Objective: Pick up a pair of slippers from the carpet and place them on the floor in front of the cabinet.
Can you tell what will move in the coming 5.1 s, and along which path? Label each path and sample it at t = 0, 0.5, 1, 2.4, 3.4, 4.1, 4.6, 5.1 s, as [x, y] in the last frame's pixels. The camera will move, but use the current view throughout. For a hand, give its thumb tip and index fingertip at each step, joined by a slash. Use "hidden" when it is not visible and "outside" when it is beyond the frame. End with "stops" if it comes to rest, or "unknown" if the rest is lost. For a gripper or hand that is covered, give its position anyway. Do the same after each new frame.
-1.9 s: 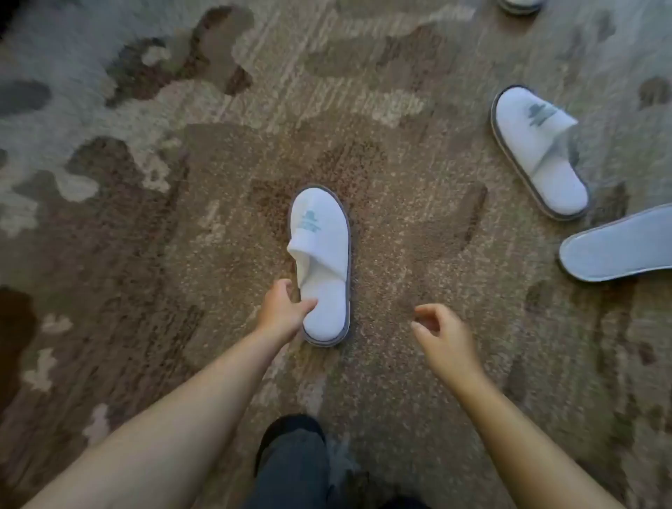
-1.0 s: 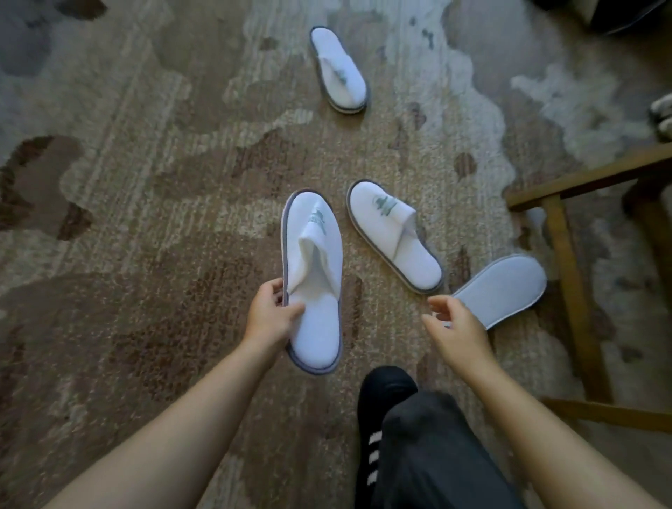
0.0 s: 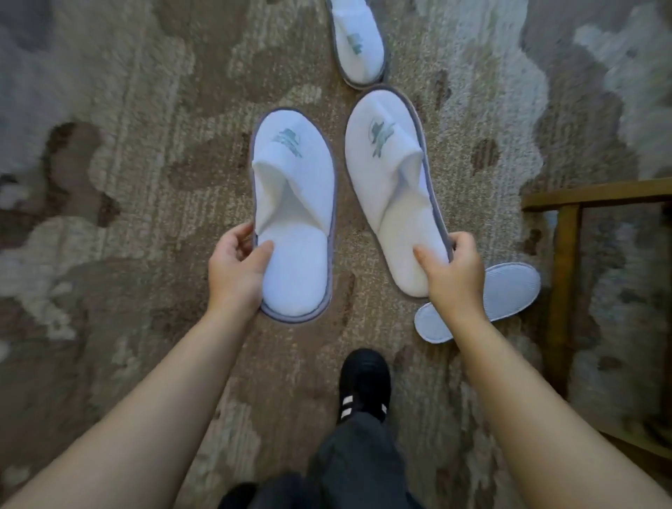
white slipper with green logo: [293, 214] hidden hidden hidden hidden hidden outside outside
white slipper with green logo: [397, 192] hidden hidden hidden hidden hidden outside outside

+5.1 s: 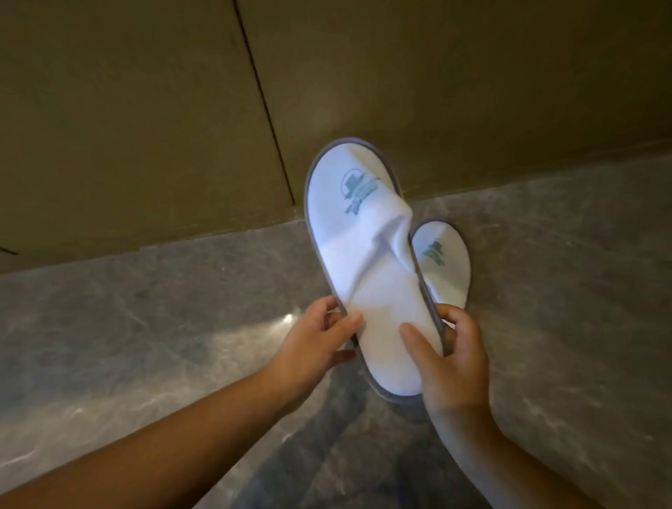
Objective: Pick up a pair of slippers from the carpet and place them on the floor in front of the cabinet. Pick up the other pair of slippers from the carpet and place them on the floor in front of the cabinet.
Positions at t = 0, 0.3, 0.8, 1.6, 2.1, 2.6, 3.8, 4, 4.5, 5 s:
white slipper with green logo: [442, 275] [442, 275] [442, 275] [431, 300] [353, 300] [343, 295] [247, 323] [247, 323] [247, 323] hidden
white slipper with green logo: [372, 268] [271, 291] [244, 313] [248, 315] [248, 315] [248, 315] [248, 315] [248, 315] [248, 315] hidden
left hand: [360, 311]/[358, 298] [260, 332]/[257, 313] [262, 373]/[217, 326] [289, 399]/[253, 330] [287, 398]/[266, 333] [286, 400]/[268, 335] unknown
right hand: [398, 318]/[423, 310] [288, 346]/[307, 319] [307, 377]/[321, 330] [385, 366]/[434, 327] [337, 377]/[365, 321] [322, 369]/[348, 319] unknown

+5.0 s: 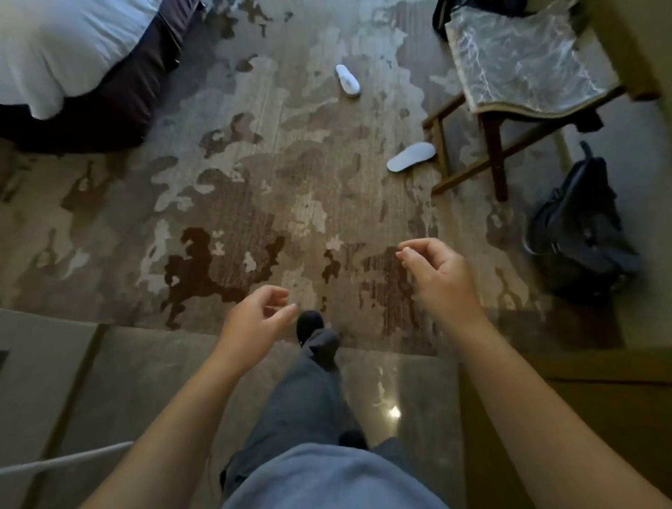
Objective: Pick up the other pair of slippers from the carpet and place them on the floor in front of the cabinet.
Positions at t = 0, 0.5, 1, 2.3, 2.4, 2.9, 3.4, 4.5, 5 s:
white slipper with green logo: [348, 80] [348, 80] [348, 80] [347, 83] [347, 84] [352, 81] [384, 114] [394, 15] outside
white slipper with green logo: [411, 156] [411, 156] [411, 156] hidden hidden hidden [411, 155] [412, 40] outside
left hand: [295, 302]/[295, 290] [312, 29]/[310, 33] outside [349, 85]/[345, 81] [348, 87]/[343, 81] [358, 80]/[355, 80] [391, 109]/[391, 110] [402, 5]/[402, 6] outside
right hand: [402, 245]/[396, 246] [384, 50]/[377, 44] outside [367, 111]/[371, 113] [365, 114]/[370, 116] [366, 115]/[373, 113] [394, 151]/[408, 156] [406, 42]/[408, 40] outside

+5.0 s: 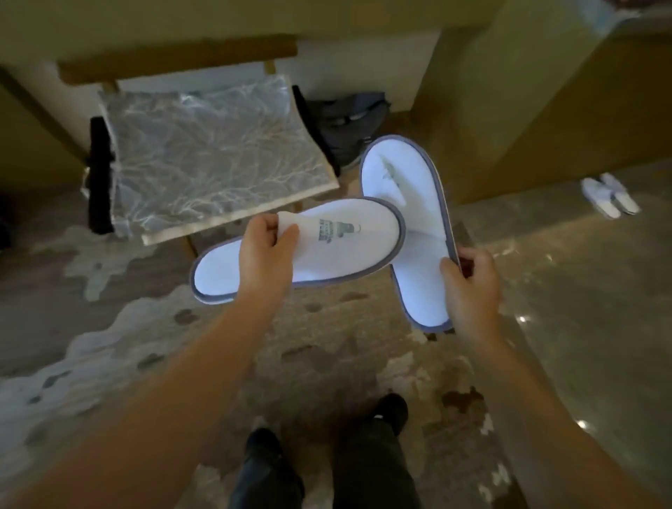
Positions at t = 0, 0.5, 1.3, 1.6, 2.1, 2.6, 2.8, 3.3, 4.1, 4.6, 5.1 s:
white slipper with green logo: [299, 249] outside outside outside outside outside outside outside outside outside [640, 191]
white slipper with green logo: [415, 233] outside outside outside outside outside outside outside [670, 187] stops
left hand: [288, 220]/[284, 216] outside outside outside outside outside outside outside outside outside/[669, 186] [639, 191]/[629, 192]
right hand: [442, 256]/[450, 249] outside outside outside outside outside outside outside outside outside [659, 193]/[653, 189]

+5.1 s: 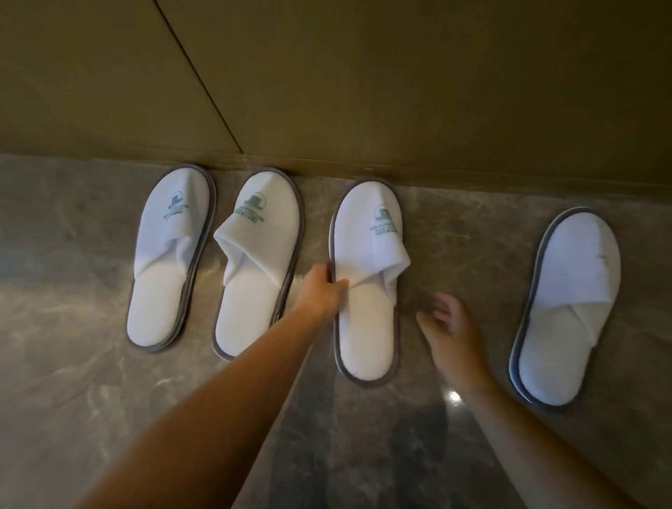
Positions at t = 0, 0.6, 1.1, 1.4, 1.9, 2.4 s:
white slipper with green logo: [566, 306] [566, 306] [566, 306] [566, 306] [562, 305] [519, 298]
left hand: [347, 278]/[337, 267] [288, 340]/[257, 283] [282, 340]/[258, 285] [290, 336]/[258, 281] [391, 362]/[380, 292] [392, 364]/[380, 293]
right hand: [414, 312]/[427, 290] [326, 362]/[367, 298] [323, 356]/[363, 296] [320, 350]/[364, 292] [487, 360]/[561, 330] [478, 373]/[547, 338]

